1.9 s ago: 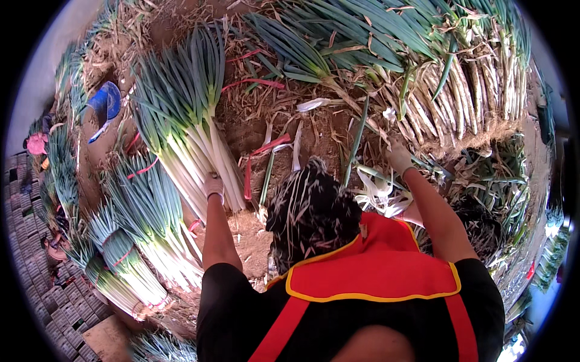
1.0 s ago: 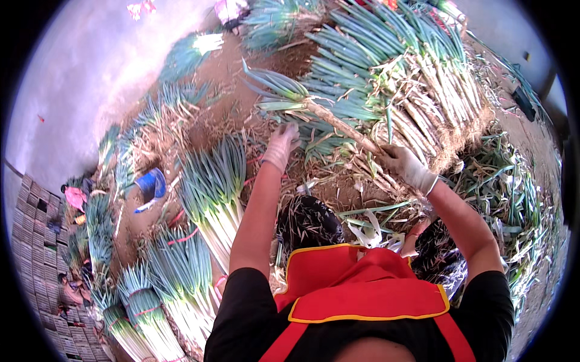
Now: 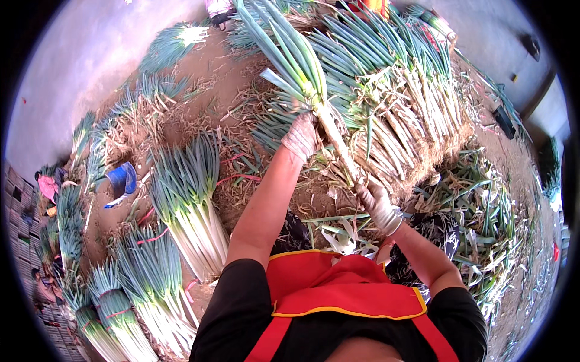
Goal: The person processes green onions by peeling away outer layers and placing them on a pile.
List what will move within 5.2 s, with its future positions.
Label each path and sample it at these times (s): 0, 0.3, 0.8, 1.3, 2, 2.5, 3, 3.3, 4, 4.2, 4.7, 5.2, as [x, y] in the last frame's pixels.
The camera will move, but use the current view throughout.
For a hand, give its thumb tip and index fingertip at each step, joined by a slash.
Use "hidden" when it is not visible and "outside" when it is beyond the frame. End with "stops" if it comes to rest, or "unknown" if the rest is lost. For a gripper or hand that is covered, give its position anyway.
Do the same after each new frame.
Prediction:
green onion: [322, 110] [327, 110] [336, 105] [316, 124] [279, 122] [279, 120] [288, 122] [290, 126] [263, 121] [275, 115] [285, 119] [272, 114]
left hand: [323, 106]/[329, 110] [340, 130]/[343, 134] [310, 104]/[322, 109] [308, 112]/[311, 104] [262, 102]/[265, 97] [257, 98]/[281, 94] [274, 98]/[286, 95] [270, 99]/[282, 96] [259, 98]/[259, 99] [274, 101]/[277, 99] [292, 106]/[293, 112] [273, 104]/[278, 109]
right hand: [357, 186]/[353, 189] [356, 188]/[351, 191] [352, 188]/[351, 192] [312, 120]/[315, 110] [344, 237]/[348, 234] [314, 157]/[307, 160] [316, 144]/[313, 146] [322, 194]/[316, 196] [335, 220]/[333, 204] [342, 202]/[328, 200] [343, 175]/[334, 187] [401, 211]/[397, 223]

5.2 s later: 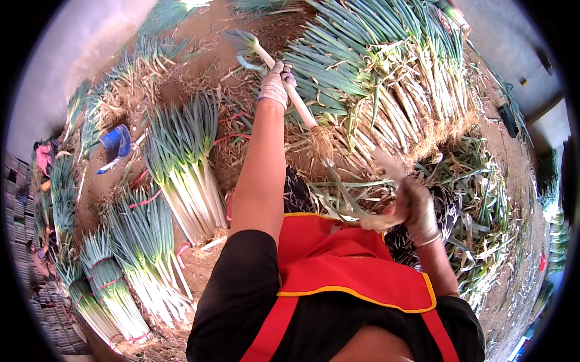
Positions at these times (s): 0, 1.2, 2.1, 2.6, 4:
green onion: [275, 69] [431, 168] [351, 224] [120, 177] hidden
left hand: [278, 59]/[282, 64] [346, 241]/[349, 231] [309, 274]/[316, 262] [166, 270]/[168, 262] [283, 105]/[282, 89]
right hand: [407, 176]/[403, 189] [441, 103]/[435, 106] [418, 117]/[420, 112] [422, 121]/[420, 115] [460, 187]/[462, 190]

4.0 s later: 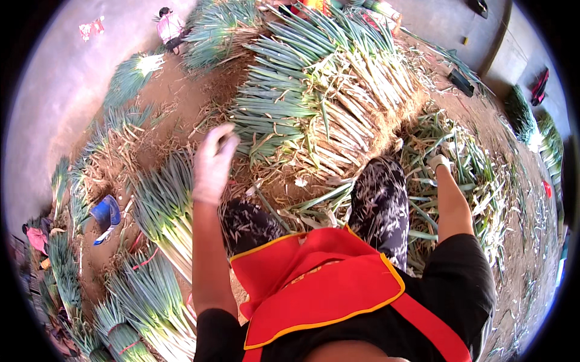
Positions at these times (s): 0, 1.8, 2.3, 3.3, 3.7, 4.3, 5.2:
green onion: hidden [245, 122] [244, 125] [235, 122] [237, 100] [233, 106] [207, 109]
left hand: [228, 146]/[224, 133] [233, 110]/[236, 105] [227, 109]/[232, 104] [225, 115]/[225, 109] [290, 134]/[295, 134] [232, 112]/[239, 102] [208, 112]/[213, 103]
right hand: [419, 159]/[423, 161] [251, 113]/[254, 113] [246, 111]/[248, 108] [283, 167]/[281, 178] [295, 153]/[284, 167] [263, 131]/[254, 143] [285, 173]/[284, 166]

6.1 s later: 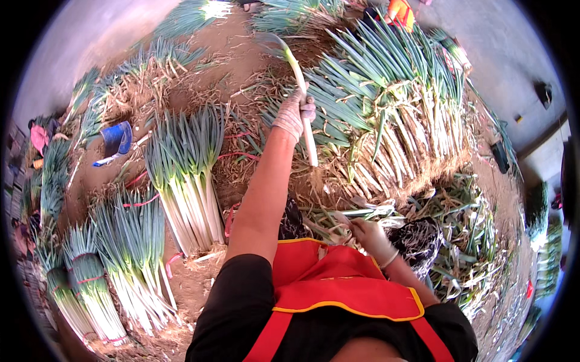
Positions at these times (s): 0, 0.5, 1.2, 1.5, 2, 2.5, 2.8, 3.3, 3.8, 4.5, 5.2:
green onion: [299, 78] [387, 122] [164, 166] [177, 193] hidden hidden hidden hidden hidden hidden hidden
green onion: hidden hidden hidden hidden hidden hidden hidden [349, 115] [346, 120] [317, 104] [315, 95]
left hand: [298, 86]/[306, 85] [361, 134]/[364, 129] [172, 185]/[170, 180] [185, 212]/[180, 209] [188, 230]/[186, 226] [186, 231]/[177, 229] [180, 201]/[173, 196] [335, 103]/[333, 107] [338, 105]/[340, 97] [310, 86]/[313, 84] [311, 93]/[306, 81]
right hand: [352, 224]/[352, 219] [402, 122]/[402, 117] [400, 170]/[399, 171] [399, 175]/[398, 178] [389, 181]/[393, 184] [393, 170]/[396, 163] [389, 162]/[392, 160] [369, 176]/[367, 173] [351, 111]/[351, 107] [334, 158]/[336, 160] [347, 172]/[335, 179]

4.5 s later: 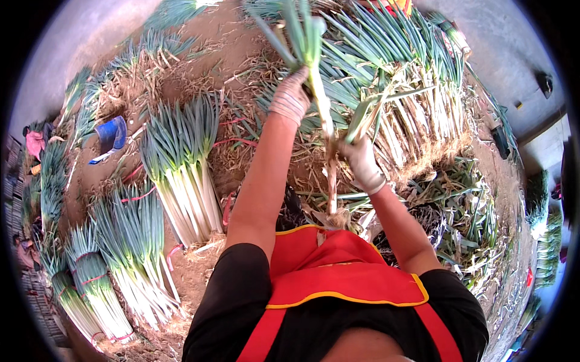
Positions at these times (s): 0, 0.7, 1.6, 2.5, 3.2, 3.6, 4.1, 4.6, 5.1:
green onion: [317, 86] [315, 77] [296, 33] [291, 75] [285, 77] [285, 74] [282, 65] [279, 74] [275, 80]
left hand: [310, 67]/[312, 65] [310, 75]/[305, 63] [312, 111]/[311, 103] [287, 71]/[299, 73] [285, 63]/[296, 70] [284, 63]/[299, 65] [269, 64]/[298, 61] [264, 61]/[293, 56] [264, 58]/[277, 61]
right hand: [336, 141]/[338, 143] [349, 156]/[337, 163] [349, 125]/[341, 131] [343, 149]/[332, 151] [314, 138]/[319, 130] [308, 148]/[303, 150] [319, 148]/[316, 142] [337, 181]/[334, 176] [337, 167]/[322, 169]

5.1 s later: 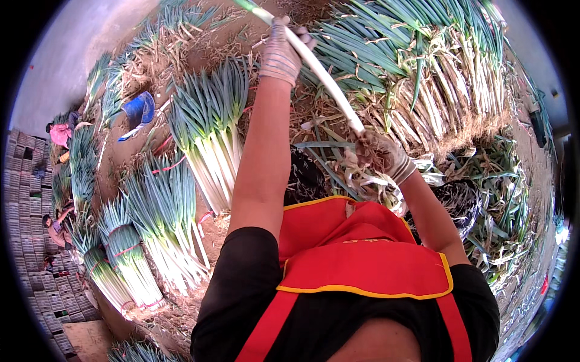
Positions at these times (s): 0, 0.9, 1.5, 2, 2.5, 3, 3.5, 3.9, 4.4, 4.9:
green onion: [294, 41] [272, 31] [228, 59] [207, 118] hidden hidden hidden hidden hidden hidden
green onion: hidden hidden hidden hidden hidden hidden [396, 68] [364, 71] [318, 57] [314, 50]
left hand: [279, 19]/[294, 21] [289, 30]/[293, 35] [207, 29]/[209, 32] [213, 120]/[215, 120] [243, 153]/[231, 151] [336, 69]/[340, 49] [361, 63]/[357, 68] [356, 51]/[369, 56] [303, 33]/[319, 34] [297, 31]/[313, 30]
right hand: [369, 133]/[352, 135] [341, 125]/[334, 121] [392, 184]/[386, 178] [380, 189]/[380, 189] [381, 173]/[382, 163] [423, 121]/[431, 114] [395, 109]/[391, 112] [365, 157]/[366, 153] [345, 101]/[344, 102] [356, 136]/[350, 131]

